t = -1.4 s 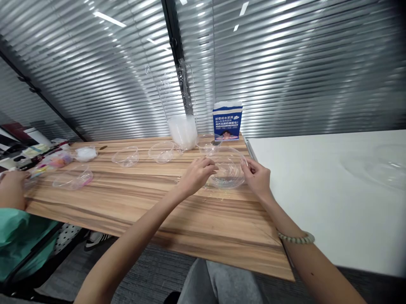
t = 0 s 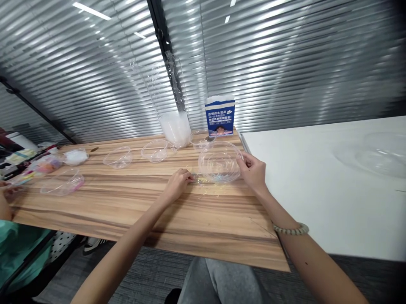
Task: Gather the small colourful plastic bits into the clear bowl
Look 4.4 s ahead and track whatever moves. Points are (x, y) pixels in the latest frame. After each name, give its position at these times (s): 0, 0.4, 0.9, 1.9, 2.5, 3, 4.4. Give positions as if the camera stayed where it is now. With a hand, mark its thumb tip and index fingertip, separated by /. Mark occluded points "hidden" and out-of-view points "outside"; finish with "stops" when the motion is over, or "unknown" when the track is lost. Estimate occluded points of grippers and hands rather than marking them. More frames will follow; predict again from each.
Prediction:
left hand: (193, 179)/(194, 181) (188, 164)/(191, 167) (190, 156)/(191, 157) (186, 170)/(187, 172) (187, 169)/(190, 170) (193, 172)/(195, 174) (193, 174)/(196, 175)

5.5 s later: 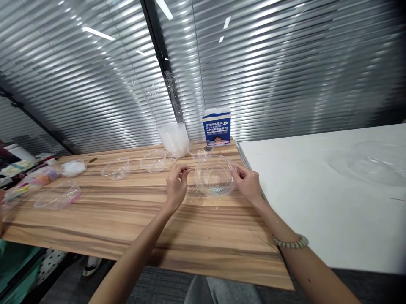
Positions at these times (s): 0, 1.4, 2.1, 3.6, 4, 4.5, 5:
clear plastic bowl: (214, 177) (217, 172) (230, 162) (222, 169) stops
left hand: (189, 170)/(191, 172) (202, 172)/(199, 161) (197, 179)/(202, 181) (200, 166)/(202, 168) (199, 173)/(204, 173) (199, 187)/(202, 190) (200, 189)/(202, 193)
right hand: (233, 170)/(229, 166) (235, 168)/(232, 163) (248, 163)/(248, 158) (239, 165)/(238, 162) stops

